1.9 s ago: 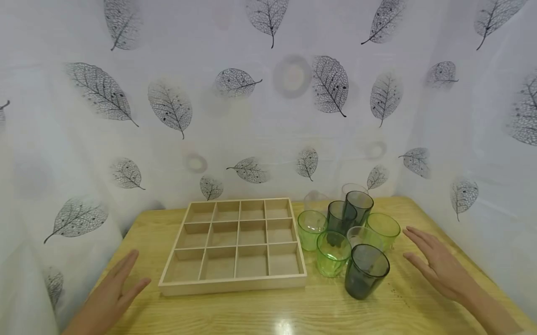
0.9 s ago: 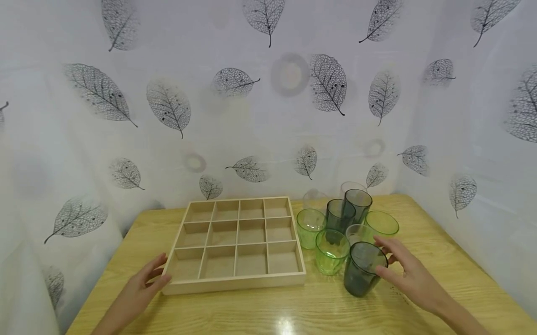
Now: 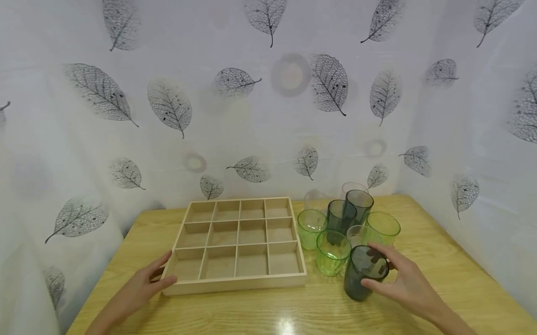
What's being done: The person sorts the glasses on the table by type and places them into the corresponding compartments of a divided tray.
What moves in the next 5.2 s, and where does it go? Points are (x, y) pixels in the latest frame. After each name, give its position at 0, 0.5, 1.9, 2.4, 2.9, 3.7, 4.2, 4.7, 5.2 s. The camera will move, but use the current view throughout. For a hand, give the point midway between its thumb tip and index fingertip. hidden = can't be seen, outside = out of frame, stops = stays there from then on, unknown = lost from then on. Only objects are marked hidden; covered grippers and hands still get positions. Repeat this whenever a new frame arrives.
dark gray glass: (365, 273) (348, 281) (260, 222) (242, 201) (230, 193) (226, 201) stops
right hand: (364, 262) (346, 265) (257, 205) (240, 186) (228, 179) (230, 189) (241, 193) (265, 202) (300, 210)

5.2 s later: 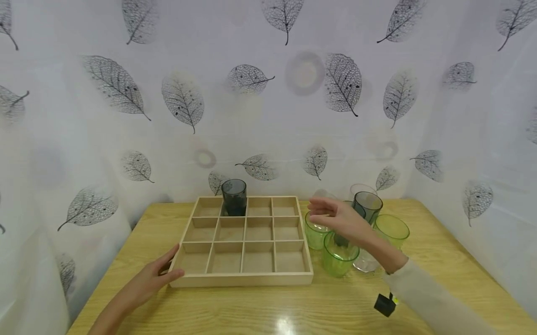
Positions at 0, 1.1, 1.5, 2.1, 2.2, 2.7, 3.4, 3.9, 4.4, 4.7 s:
dark gray glass: (347, 218) (347, 218) (347, 218) (347, 218) (347, 218) (347, 218) (346, 218) (346, 218) (350, 211) (350, 197)
right hand: (309, 210) (373, 220) (370, 221) (360, 218) (359, 218) (354, 215) (350, 212) (350, 211) (354, 199) (357, 182)

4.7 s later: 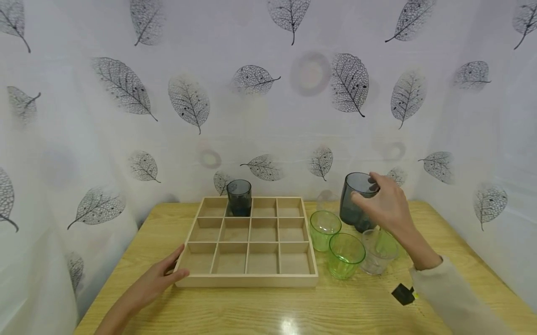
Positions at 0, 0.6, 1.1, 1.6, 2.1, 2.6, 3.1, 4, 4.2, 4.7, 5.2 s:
dark gray glass: (357, 198) (321, 185) (288, 187) (267, 190) (265, 198) stops
right hand: (363, 183) (326, 167) (289, 172) (266, 175) (264, 187) (269, 185) (300, 188) (362, 203) (371, 206) (397, 208) (393, 206)

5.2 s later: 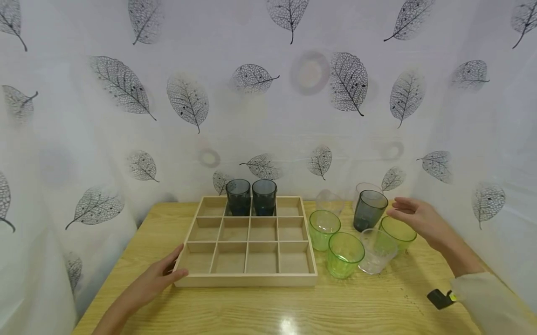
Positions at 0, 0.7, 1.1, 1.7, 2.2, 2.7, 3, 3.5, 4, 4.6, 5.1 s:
dark gray glass: (369, 211) (369, 211) (368, 210) (369, 210) (373, 200) (371, 198) (358, 195) (331, 186) (306, 187) (291, 190) (290, 196)
right hand: (392, 205) (380, 201) (372, 210) (371, 205) (380, 189) (378, 183) (364, 178) (334, 172) (307, 175) (292, 185) (291, 193)

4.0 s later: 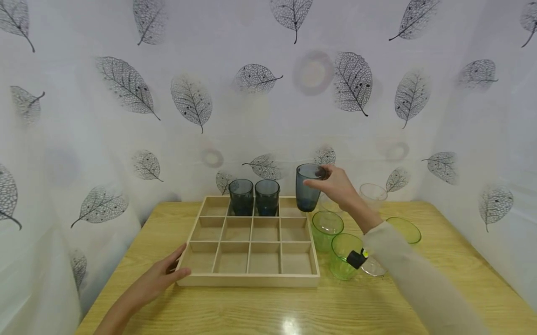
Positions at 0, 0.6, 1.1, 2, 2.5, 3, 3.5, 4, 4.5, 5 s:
dark gray glass: (309, 187) (294, 190) (293, 197) stops
green glass: (402, 232) (402, 232) (402, 232) (402, 232) (402, 232) (402, 232) (402, 232) (402, 232) (402, 232) (395, 241)
right hand: (310, 175) (295, 185) (294, 194) (317, 187) (334, 200) (362, 209) (406, 213) (419, 227) (413, 230) (410, 234)

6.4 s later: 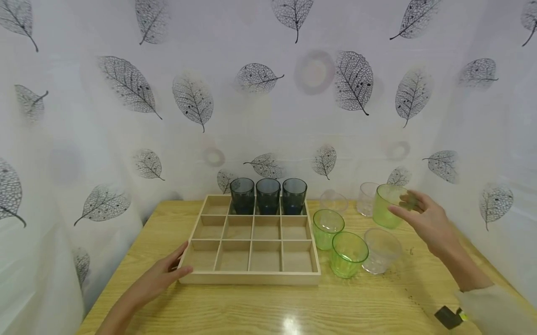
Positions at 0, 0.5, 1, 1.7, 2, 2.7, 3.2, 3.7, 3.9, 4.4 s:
green glass: (389, 206) (352, 199) (313, 201) (270, 214) (256, 217) (236, 214) (237, 223) stops
right hand: (401, 197) (361, 191) (319, 194) (274, 204) (259, 207) (239, 206) (239, 219) (245, 217) (249, 218) (274, 222)

